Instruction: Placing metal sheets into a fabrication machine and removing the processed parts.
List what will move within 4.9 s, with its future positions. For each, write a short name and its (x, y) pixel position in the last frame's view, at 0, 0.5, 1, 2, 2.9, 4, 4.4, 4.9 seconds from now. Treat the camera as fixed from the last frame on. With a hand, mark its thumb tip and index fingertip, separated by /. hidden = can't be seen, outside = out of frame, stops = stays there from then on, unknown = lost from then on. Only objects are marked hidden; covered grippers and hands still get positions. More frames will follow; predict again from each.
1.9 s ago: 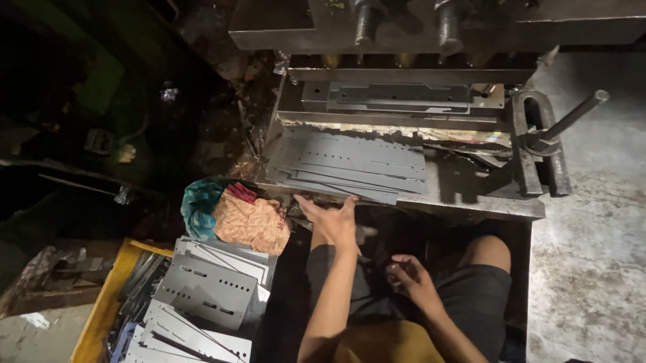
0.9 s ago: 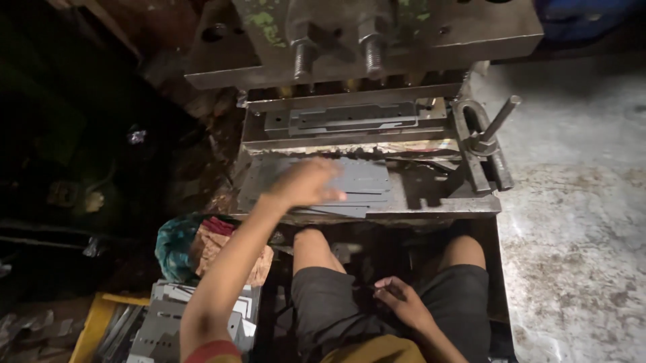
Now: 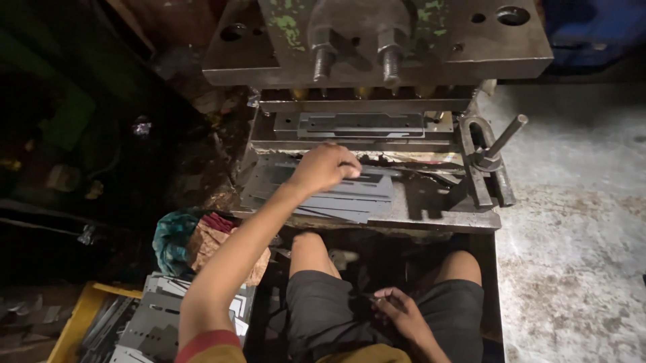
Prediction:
gray metal sheet: (361, 124) (361, 124) (361, 124) (435, 251) hidden (608, 287) stops
gray metal sheet: (328, 169) (344, 165) (273, 244) (359, 120) stops
gray metal sheet: hidden (326, 178) (326, 178) (326, 178) (317, 179) (330, 175) (326, 175) (279, 181)
left hand: (355, 173)/(357, 168) (327, 197)/(322, 171) (258, 269)/(256, 257) (347, 127)/(356, 139) (364, 190)/(357, 177) (360, 180)/(354, 174) (360, 172)/(353, 166) (274, 206)/(269, 196)
right hand: (380, 301)/(377, 296) (391, 281)/(391, 276) (419, 239)/(418, 231) (540, 302)/(520, 295) unknown

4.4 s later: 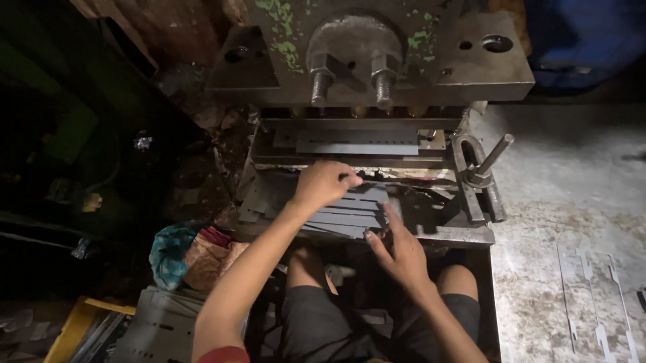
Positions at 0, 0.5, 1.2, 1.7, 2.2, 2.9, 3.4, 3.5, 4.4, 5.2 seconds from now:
gray metal sheet: (357, 141) (357, 141) (412, 281) (404, 285) (348, 255) (355, 132) (362, 140) (362, 140) (362, 140) (423, 281)
gray metal sheet: (328, 190) (282, 197) (361, 148) (365, 135) (365, 135) (396, 293) (382, 287) (381, 290) (410, 302) (370, 136)
left hand: (360, 183)/(353, 178) (274, 218)/(269, 208) (345, 156)/(348, 158) (402, 256)/(417, 255) (324, 259)/(333, 232) (333, 150)/(344, 152) (344, 144)/(356, 152) (350, 144)/(360, 153) (378, 281)/(403, 270) (352, 142)/(360, 144)
right hand: (369, 234)/(392, 200) (396, 182)/(393, 177) (455, 331)/(441, 334) (459, 280)/(448, 271) (414, 190)/(407, 178) (450, 314)/(438, 332) (439, 311)/(426, 330) (436, 311)/(424, 331) (439, 247)/(431, 257) (495, 297)/(473, 309)

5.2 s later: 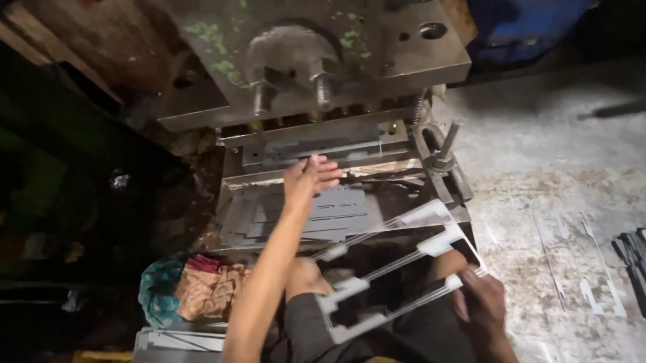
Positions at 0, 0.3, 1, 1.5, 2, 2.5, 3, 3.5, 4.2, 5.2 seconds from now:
gray metal sheet: (399, 272) (515, 268) (537, 261) (537, 261) hidden hidden hidden hidden hidden hidden
gray metal sheet: (323, 146) (318, 151) (318, 151) (333, 158) (546, 263) (546, 263) hidden hidden hidden hidden
gray metal sheet: (313, 207) (313, 207) (307, 201) (289, 218) (323, 150) (323, 150) (318, 153) (471, 250) (419, 294) (334, 149)
gray metal sheet: hidden hidden hidden hidden (315, 206) (310, 204) (296, 241) (313, 167) (339, 151) (369, 251)
left hand: (312, 154)/(322, 155) (307, 172)/(318, 174) (294, 215)/(302, 197) (277, 243)/(279, 235) (314, 165)/(325, 173) (310, 201)/(322, 182) (271, 266)/(269, 265) (301, 193)/(298, 189) (396, 277)/(416, 272) (306, 173)/(314, 163)
right hand: (469, 275)/(452, 290) (594, 336)/(565, 333) (403, 267)/(396, 258) (384, 166)/(375, 178) (620, 337)/(580, 352) (446, 265)/(432, 260) (361, 157)/(347, 171) (524, 300)/(495, 307) (474, 272)/(459, 258) (427, 254)/(417, 268)

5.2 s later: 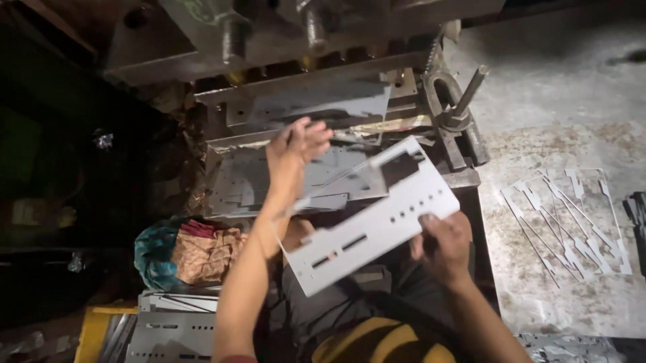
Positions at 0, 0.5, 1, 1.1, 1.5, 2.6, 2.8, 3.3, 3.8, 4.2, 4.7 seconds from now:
gray metal sheet: (318, 106) (354, 95) (354, 95) (354, 95) (354, 95) (354, 95) (354, 95) hidden hidden hidden hidden
gray metal sheet: (365, 217) (389, 244) (378, 264) (389, 270) (367, 233) (322, 97) (322, 97) (322, 97) (378, 188) (553, 220) (553, 220)
gray metal sheet: (303, 173) (303, 173) (303, 173) (303, 173) (303, 173) (303, 173) (302, 170) (227, 197) (316, 98) (322, 96) (322, 96)
left hand: (297, 132)/(305, 120) (312, 106)/(327, 118) (360, 187)/(380, 195) (367, 241)/(388, 236) (330, 239)/(340, 210) (340, 176)/(335, 156) (331, 177)/(331, 156) (264, 218)/(269, 209) (310, 120)/(320, 122) (348, 153)/(344, 137) (355, 169)/(351, 141)
right hand: (428, 218)/(416, 233) (439, 257)/(428, 273) (435, 257)/(421, 265) (428, 234)/(416, 243) (398, 176)/(388, 172) (550, 281)/(557, 265) (484, 267)/(480, 258) (384, 164)/(375, 159) (451, 201)/(440, 229) (585, 266)/(569, 275) (454, 245)/(444, 239)

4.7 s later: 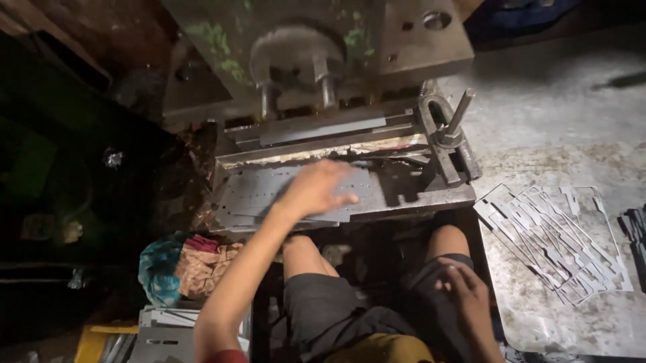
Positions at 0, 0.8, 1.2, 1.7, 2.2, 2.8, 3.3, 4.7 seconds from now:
gray metal sheet: (323, 129) (323, 129) (323, 129) (323, 129) (343, 162) (391, 267) (346, 242) (319, 122)
gray metal sheet: (303, 190) (286, 198) (274, 204) (231, 192) (269, 184) (322, 121) (322, 121) (432, 248)
left hand: (353, 192)/(349, 166) (296, 248)/(305, 208) (290, 236)/(286, 198) (254, 247)/(254, 231) (285, 205)/(284, 192) (368, 205)/(389, 216) (317, 246)/(329, 218) (292, 124)/(306, 127)
right hand: (451, 267)/(441, 261) (416, 262)/(405, 257) (384, 231)/(375, 224) (390, 218)/(382, 214) (387, 175)/(383, 207) (451, 267)/(435, 271) (379, 165)/(369, 160) (499, 302)/(477, 304)

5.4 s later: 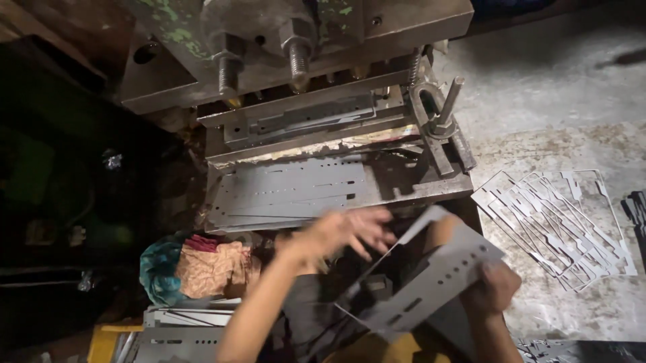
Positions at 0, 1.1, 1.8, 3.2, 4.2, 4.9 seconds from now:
gray metal sheet: (311, 117) (328, 141) (549, 233) hidden hidden hidden
gray metal sheet: (419, 274) (276, 190) (325, 117) (325, 117) hidden hidden
gray metal sheet: hidden hidden hidden (284, 185) (250, 212) (264, 192)
left hand: (361, 211)/(382, 208) (260, 212)/(252, 186) (369, 188)/(363, 158) (321, 145)/(327, 140) (224, 243)/(213, 235) (243, 226)/(237, 214)
right hand: (462, 266)/(450, 279) (381, 138)/(368, 152) (594, 287)/(569, 276) (610, 294)/(585, 283) (429, 246)/(420, 239) (345, 120)/(335, 129)

